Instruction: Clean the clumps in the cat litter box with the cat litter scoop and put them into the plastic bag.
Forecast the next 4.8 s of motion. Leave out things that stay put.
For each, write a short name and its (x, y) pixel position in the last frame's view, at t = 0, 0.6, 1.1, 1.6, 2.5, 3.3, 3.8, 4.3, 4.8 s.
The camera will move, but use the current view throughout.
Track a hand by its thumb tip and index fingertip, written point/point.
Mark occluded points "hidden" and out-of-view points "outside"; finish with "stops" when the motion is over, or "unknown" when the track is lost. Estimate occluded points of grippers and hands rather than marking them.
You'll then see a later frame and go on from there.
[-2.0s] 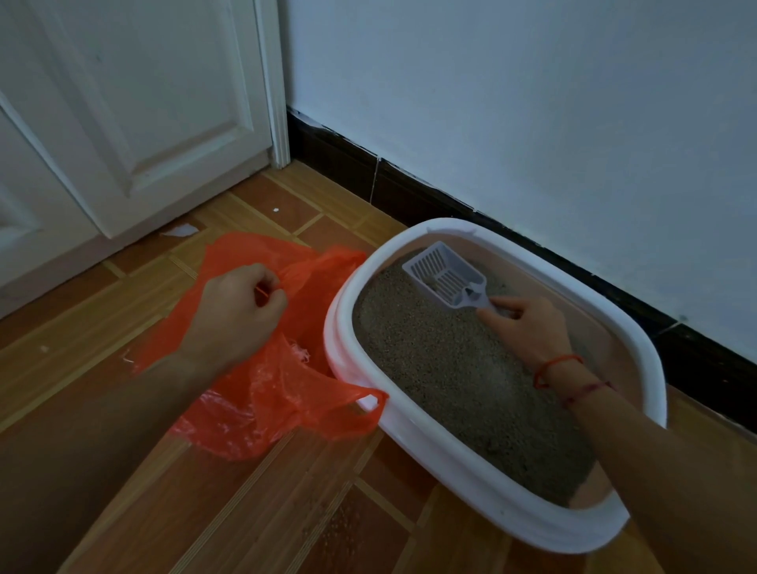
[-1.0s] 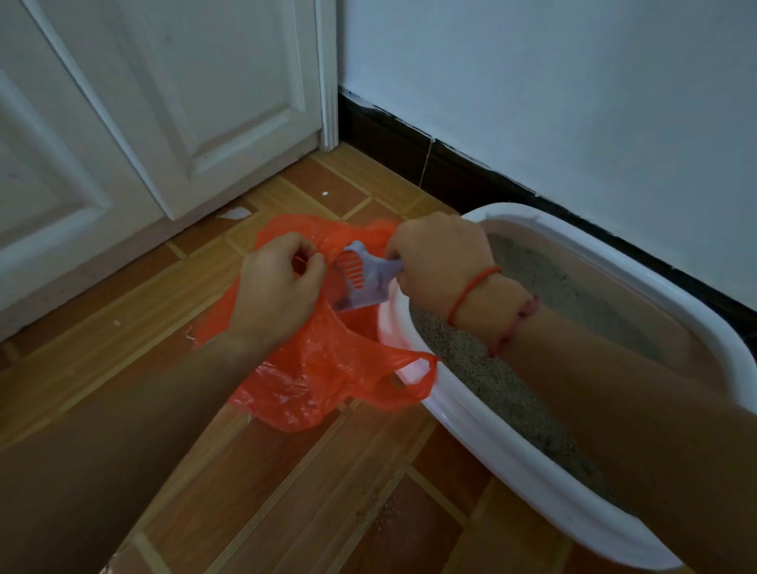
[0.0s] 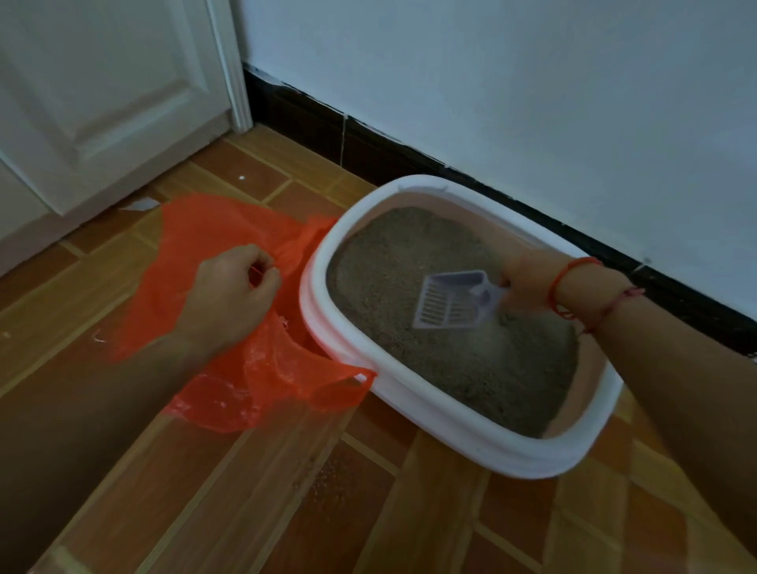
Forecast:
gray slotted litter scoop: (465, 298) (536, 389) (461, 366) (438, 348) (446, 294) (419, 276) (304, 255) (263, 260) (367, 245)
red plastic bag: (254, 325) (272, 332) (262, 326) (258, 325) (255, 323) (242, 321) (228, 318) (209, 321) (238, 321)
left hand: (272, 269)/(274, 271) (292, 272)/(293, 272) (273, 265)/(275, 268) (264, 264)/(266, 267) (258, 260)/(262, 266) (242, 253)/(246, 259) (214, 239)/(216, 247) (192, 238)/(196, 249) (240, 244)/(245, 252)
right hand: (496, 296)/(512, 302) (585, 388)/(597, 393) (487, 384)/(489, 386) (453, 361)/(454, 363) (466, 316)/(471, 317) (449, 293)/(445, 294) (334, 238)/(350, 239) (293, 241)/(296, 230) (393, 256)/(400, 236)

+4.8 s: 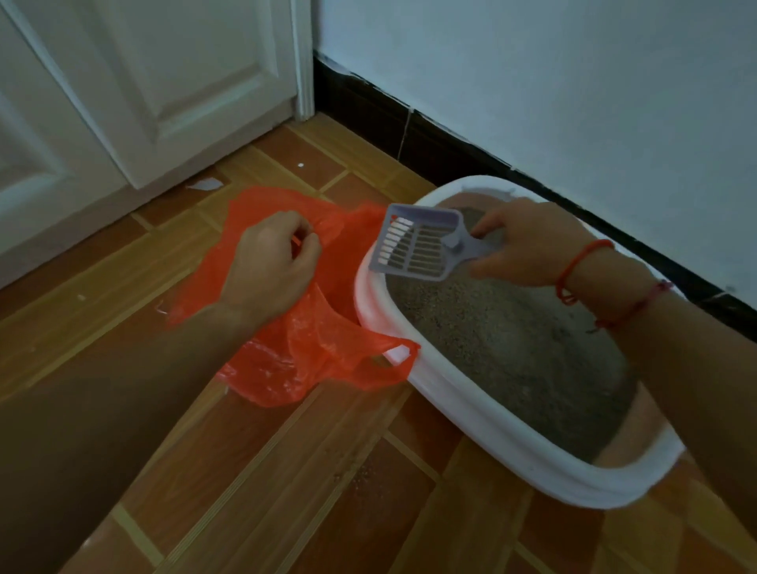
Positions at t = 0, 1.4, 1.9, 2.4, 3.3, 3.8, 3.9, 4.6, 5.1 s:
gray slotted litter scoop: (435, 244) (601, 331) (543, 316) (533, 312) (529, 283) (518, 280) (510, 275) (374, 260) (313, 257)
red plastic bag: (302, 308) (329, 317) (322, 316) (323, 315) (319, 307) (316, 307) (314, 306) (286, 303) (276, 305)
left hand: (311, 232)/(314, 240) (349, 254)/(350, 258) (340, 251)/(342, 255) (338, 247)/(339, 253) (331, 236)/(333, 241) (325, 237)/(327, 245) (322, 237)/(324, 245) (276, 221)/(279, 233) (258, 229)/(264, 240)
right hand: (463, 258)/(469, 237) (617, 330)/(638, 324) (558, 323)/(560, 318) (550, 323)/(543, 314) (558, 305)/(554, 291) (548, 298)/(539, 283) (539, 293)/(529, 276) (410, 255)/(401, 244) (337, 231)/(330, 226)

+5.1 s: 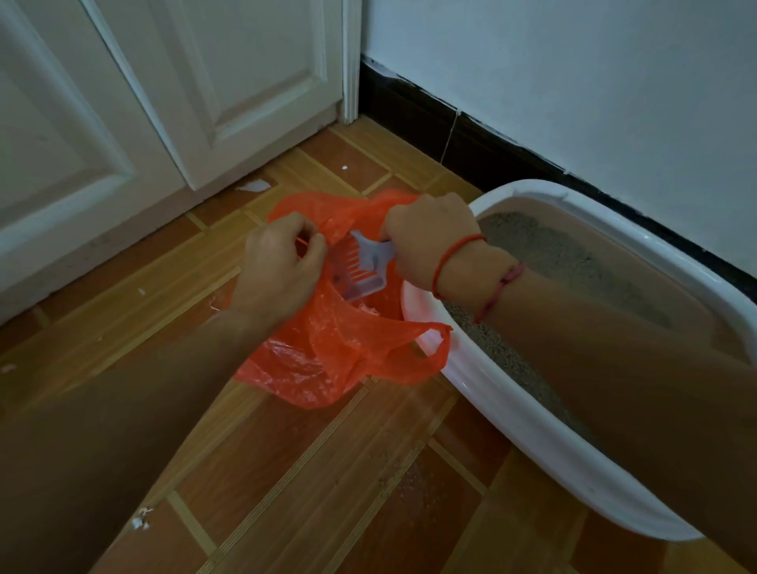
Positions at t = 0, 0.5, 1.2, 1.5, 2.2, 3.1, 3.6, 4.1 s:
gray slotted litter scoop: (367, 260) (389, 261) (590, 313) (599, 337) (524, 309) (555, 287) stops
red plastic bag: (331, 308) (334, 311) (359, 312) stops
left hand: (316, 231)/(322, 242) (324, 231)/(328, 242) (368, 244)/(371, 253) (372, 246)/(373, 252) (373, 252)/(374, 258) (378, 243)/(379, 250) (376, 239)/(377, 247) (371, 240)/(373, 248)
right hand: (392, 235)/(384, 230) (428, 243)/(423, 238) (608, 317)/(639, 320) (633, 345)/(650, 345) (536, 316)/(534, 309) (582, 313)/(583, 302) (586, 312)/(589, 300) (583, 317)/(584, 303)

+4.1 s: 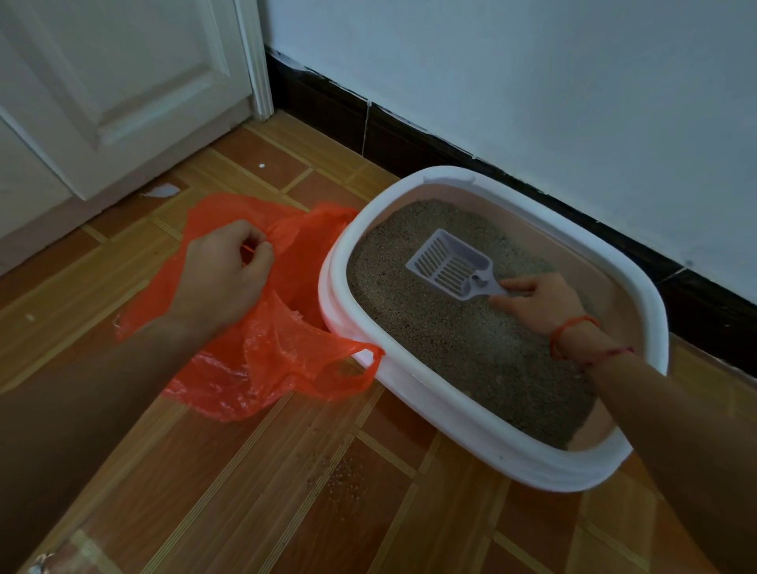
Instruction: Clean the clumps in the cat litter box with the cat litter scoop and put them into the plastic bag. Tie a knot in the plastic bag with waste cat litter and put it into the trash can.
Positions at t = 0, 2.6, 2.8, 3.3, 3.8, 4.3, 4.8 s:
gray slotted litter scoop: (464, 272) (256, 239) (251, 240) (267, 273) stops
red plastic bag: (265, 312) (98, 322) (99, 323) (108, 325) (111, 329) (85, 319) (93, 269)
left hand: (266, 238)/(270, 246) (21, 292)/(37, 281) (23, 292)/(40, 281) (15, 293)/(38, 279) (64, 305)/(52, 237) (79, 525)/(139, 447) (37, 328)/(73, 325)
right hand: (491, 295)/(493, 281) (281, 286)/(285, 293) (258, 261)/(269, 258) (175, 196)/(186, 183) (176, 188)/(192, 199) (208, 194)/(225, 206) (183, 171)/(204, 185)

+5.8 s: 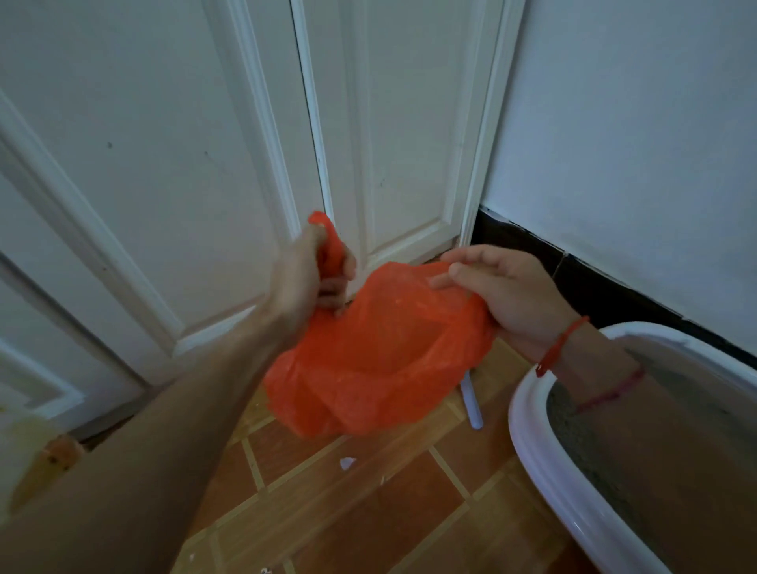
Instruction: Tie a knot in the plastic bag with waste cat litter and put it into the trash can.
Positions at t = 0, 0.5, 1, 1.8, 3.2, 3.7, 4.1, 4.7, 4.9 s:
red plastic bag: (378, 352) (403, 393) (413, 372) (406, 375) (401, 426) (404, 448) (418, 412) (385, 367) (378, 374)
left hand: (342, 230)/(349, 276) (457, 326)/(444, 331) (426, 287)/(399, 302) (349, 260)/(364, 290) (430, 387)/(445, 420) unknown
right hand: (448, 268)/(440, 260) (431, 293)/(414, 249) (415, 334)/(427, 237) (426, 280)/(421, 294) (438, 279)/(419, 315) (428, 300)/(438, 356) (443, 284)/(429, 326) (502, 297)/(484, 341) (508, 318)/(491, 360)

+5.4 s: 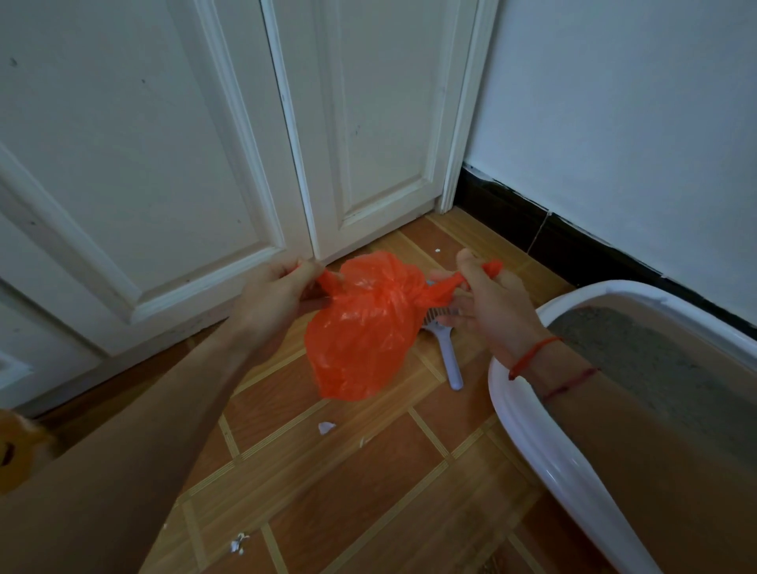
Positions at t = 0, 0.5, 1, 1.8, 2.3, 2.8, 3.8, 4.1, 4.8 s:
red plastic bag: (364, 324) (388, 363) (388, 369) (385, 363) (383, 349) (410, 279) hidden hidden hidden
left hand: (324, 270)/(334, 286) (375, 251)/(376, 278) (412, 320)/(414, 276) (396, 321)/(398, 295) (373, 312)/(363, 306) (381, 229)/(382, 238) unknown
right hand: (456, 253)/(435, 285) (407, 319)/(420, 310) (403, 276)/(407, 274) (405, 330)/(407, 291) (395, 321)/(406, 311) (443, 277)/(451, 245) unknown

